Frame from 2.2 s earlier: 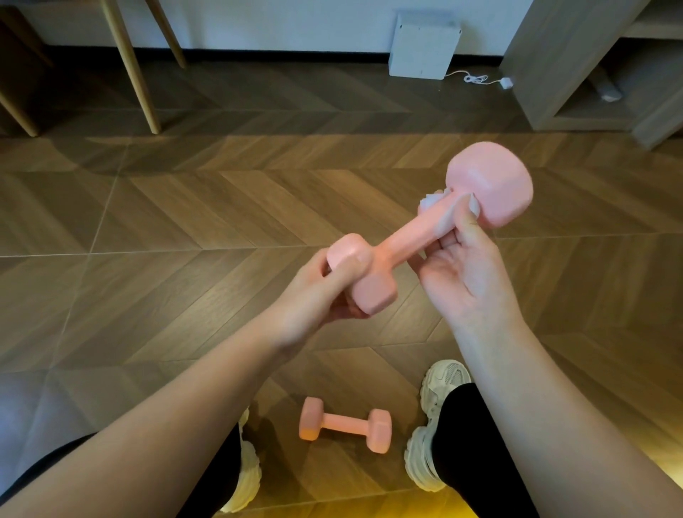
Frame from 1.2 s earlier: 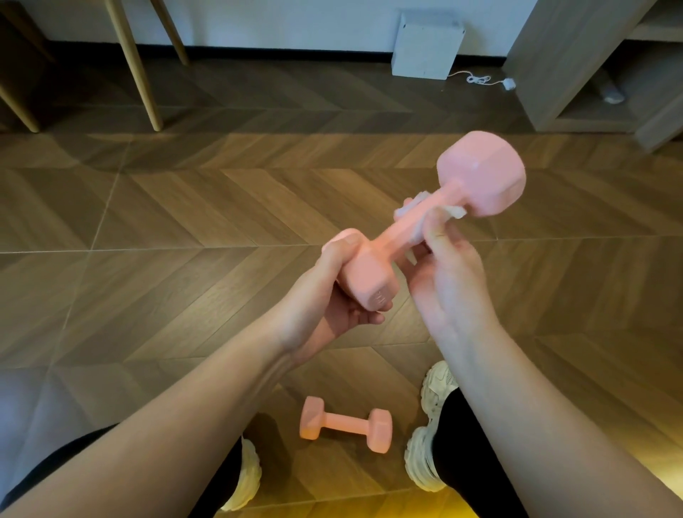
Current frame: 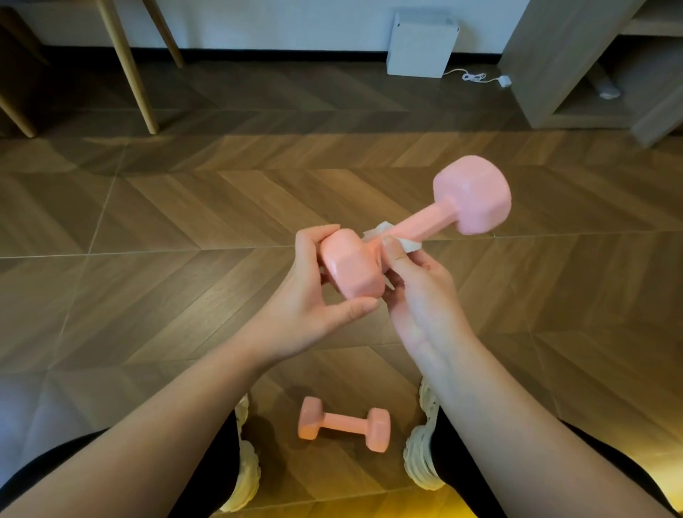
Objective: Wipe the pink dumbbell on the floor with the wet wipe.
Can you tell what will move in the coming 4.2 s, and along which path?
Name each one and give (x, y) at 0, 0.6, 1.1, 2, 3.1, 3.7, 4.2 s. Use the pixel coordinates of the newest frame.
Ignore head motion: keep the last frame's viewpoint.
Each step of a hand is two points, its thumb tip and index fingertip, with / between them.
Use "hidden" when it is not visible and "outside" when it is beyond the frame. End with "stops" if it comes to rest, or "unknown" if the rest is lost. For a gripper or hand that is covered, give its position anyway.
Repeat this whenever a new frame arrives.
pink dumbbell: (414, 228) (410, 222) (415, 233) (410, 212) (398, 207) (394, 212) (388, 212)
white wet wipe: (392, 239) (390, 233) (432, 219) (439, 191) (384, 220) (378, 217) (407, 199)
left hand: (374, 299)/(347, 240) (370, 301)/(350, 223) (356, 302)/(366, 230) (330, 221)/(372, 253) (319, 230)/(371, 288) (318, 231)/(366, 266) (304, 215)/(360, 254)
right hand: (384, 241)/(378, 232) (389, 228)/(378, 229) (447, 201)/(430, 205) (446, 187)/(437, 168) (367, 225)/(367, 215) (364, 235)/(365, 224) (417, 188)/(410, 180)

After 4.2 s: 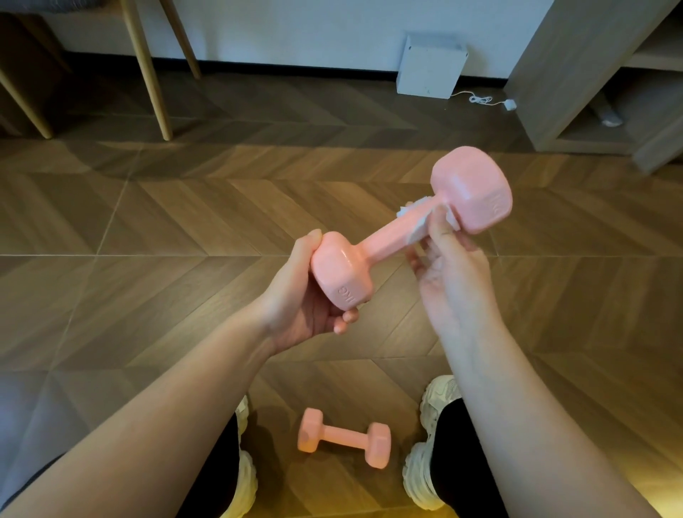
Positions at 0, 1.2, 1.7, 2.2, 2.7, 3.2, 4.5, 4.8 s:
pink dumbbell: (403, 230) (404, 224) (403, 227) (395, 236) (403, 233) (406, 212) (404, 207) (406, 205)
white wet wipe: (424, 218) (385, 243) (377, 242) (414, 222) (431, 219) (382, 232) (377, 229) (384, 229)
left hand: (322, 229)/(374, 269) (328, 232)/(355, 251) (352, 253)/(338, 237) (336, 238)/(368, 278) (373, 298)/(331, 227) (381, 294)/(328, 230) (346, 238)/(352, 231) (347, 233)/(370, 252)
right hand: (434, 209)/(426, 200) (366, 238)/(363, 238) (369, 243)/(361, 240) (427, 209)/(409, 208) (445, 202)/(425, 206) (368, 238)/(358, 230) (359, 230)/(360, 221) (365, 224)/(358, 228)

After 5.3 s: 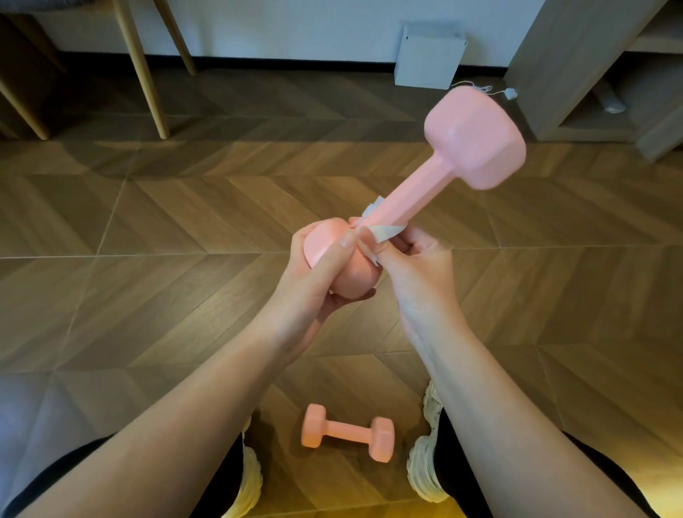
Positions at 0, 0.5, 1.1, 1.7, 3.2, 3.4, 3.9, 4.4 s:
pink dumbbell: (408, 199) (384, 234) (396, 237) (394, 233) (402, 252) (405, 259) (397, 285) (355, 283)
white wet wipe: (379, 225) (404, 220) (422, 225) (418, 216) (424, 242) (428, 249) (417, 266) (411, 266)
left hand: (352, 234)/(348, 227) (327, 233)/(362, 274) (381, 300)/(340, 227) (328, 228)/(373, 281) (377, 307)/(342, 240) (383, 304)/(355, 245) (395, 297)/(374, 302) (357, 298)/(343, 304)
right hand: (358, 232)/(361, 219) (401, 213)/(397, 209) (434, 206)/(414, 209) (431, 200)/(417, 188) (432, 220)/(411, 226) (436, 228)/(413, 236) (407, 257)/(400, 267) (410, 260)/(403, 261)

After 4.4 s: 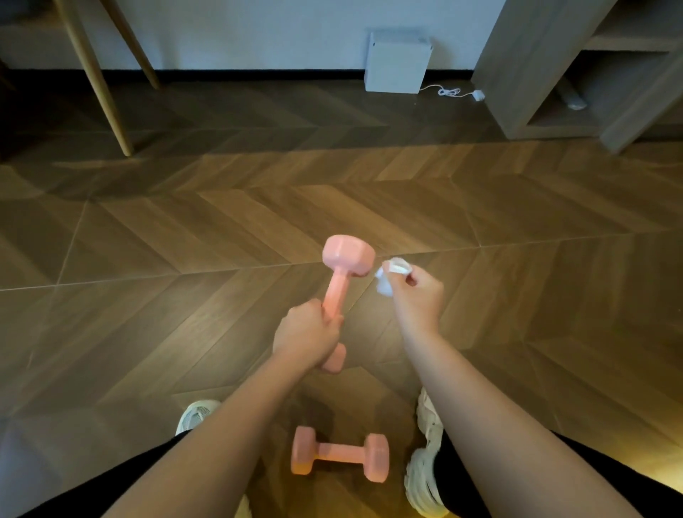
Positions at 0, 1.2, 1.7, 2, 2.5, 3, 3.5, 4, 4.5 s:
pink dumbbell: (335, 297) (320, 292) (309, 293) (310, 293) (305, 298) stops
pink dumbbell: (339, 453) (339, 453) (339, 453) (339, 453) (339, 453) (340, 454) (319, 402) (299, 295) (289, 312)
white wet wipe: (392, 274) (381, 290) (363, 299) (364, 303) (372, 333) (369, 400) (371, 356) (378, 235) (375, 249)
left hand: (338, 313)/(324, 320) (323, 303)/(314, 306) (311, 304)/(301, 309) (312, 303)/(301, 307) (310, 318)/(299, 305) (358, 457)/(353, 446) (344, 405)/(334, 400) (364, 263)/(336, 282) (344, 274)/(320, 304)
right hand: (390, 269)/(383, 271) (384, 281)/(384, 287) (368, 290)/(369, 298) (369, 294)/(370, 301) (378, 323)/(379, 330) (373, 387)/(372, 391) (375, 346)/(373, 349) (385, 236)/(360, 225) (385, 245)/(358, 253)

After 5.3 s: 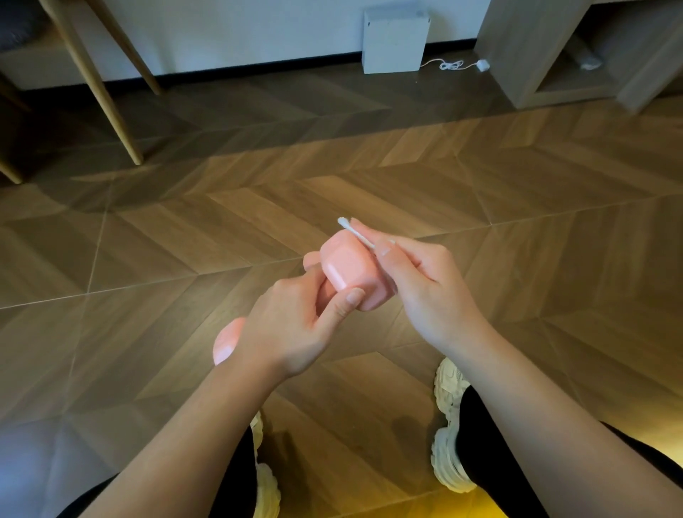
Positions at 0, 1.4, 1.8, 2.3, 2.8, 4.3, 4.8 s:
pink dumbbell: (301, 308) (292, 298) (290, 296) (293, 297) (301, 299) (300, 302) (298, 318)
white wet wipe: (361, 237) (368, 243) (369, 242) (368, 239) (366, 228) (377, 247) (397, 335)
left hand: (356, 288)/(335, 305) (316, 249)/(318, 288) (316, 250)/(314, 286) (328, 261)/(319, 291) (346, 276)/(328, 299) (346, 278)/(330, 300) (326, 326)/(327, 309)
right hand: (378, 241)/(341, 229) (382, 253)/(354, 220) (386, 249)/(354, 232) (383, 242)/(349, 237) (383, 236)/(353, 218) (380, 238)/(359, 280) (350, 338)/(356, 328)

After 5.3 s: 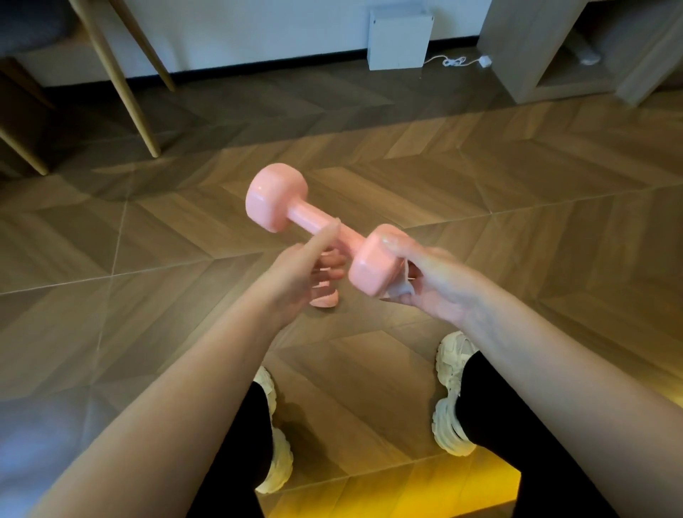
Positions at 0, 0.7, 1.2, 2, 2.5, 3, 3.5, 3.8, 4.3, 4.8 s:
pink dumbbell: (326, 226) (267, 243) (268, 239) (271, 240) (282, 241) (276, 238) (277, 235) stops
white wet wipe: (401, 280) (337, 258) (341, 257) (345, 261) (354, 256) (352, 256) (360, 253) (348, 263) (349, 258) (356, 255)
left hand: (338, 222)/(343, 252) (277, 207)/(266, 226) (274, 206)/(264, 225) (273, 208)/(262, 226) (284, 207)/(274, 224) (273, 205)/(262, 222) (278, 201)/(268, 221) (284, 203)/(276, 223) stops
right hand: (382, 249)/(377, 267) (346, 247)/(327, 224) (323, 245)/(314, 249) (332, 248)/(311, 259) (338, 241)/(327, 238) (333, 254)/(322, 236) (348, 240)/(318, 250) (329, 254)/(330, 250) (333, 244)/(324, 248) (341, 232)/(330, 243)

